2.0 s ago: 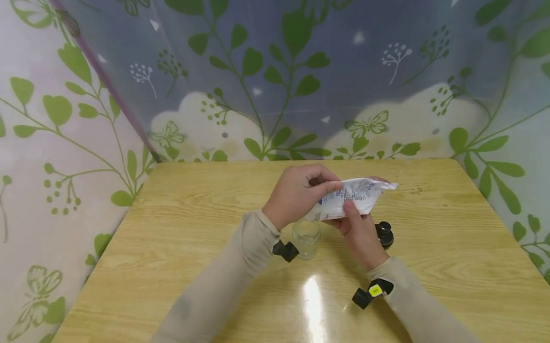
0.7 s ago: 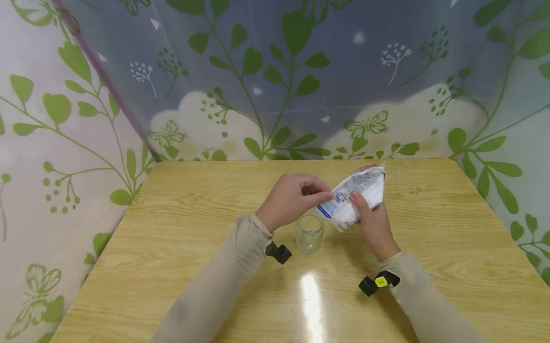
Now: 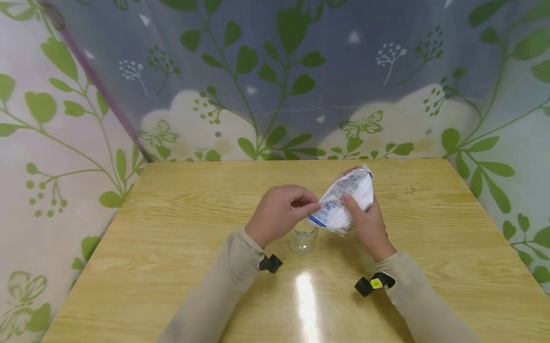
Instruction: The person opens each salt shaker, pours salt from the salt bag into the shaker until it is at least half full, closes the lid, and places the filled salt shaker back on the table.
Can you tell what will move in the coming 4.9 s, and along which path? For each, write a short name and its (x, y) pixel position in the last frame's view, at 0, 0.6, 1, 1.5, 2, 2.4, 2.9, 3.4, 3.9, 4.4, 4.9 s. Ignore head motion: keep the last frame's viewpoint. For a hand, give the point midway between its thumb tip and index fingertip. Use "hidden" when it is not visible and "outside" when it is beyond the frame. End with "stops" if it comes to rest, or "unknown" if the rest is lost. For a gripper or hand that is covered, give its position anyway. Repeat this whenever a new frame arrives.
white salt bag with blue print: (345, 200) (341, 193) stops
right hand: (346, 189) (342, 180) (341, 177) (341, 176) (341, 179) stops

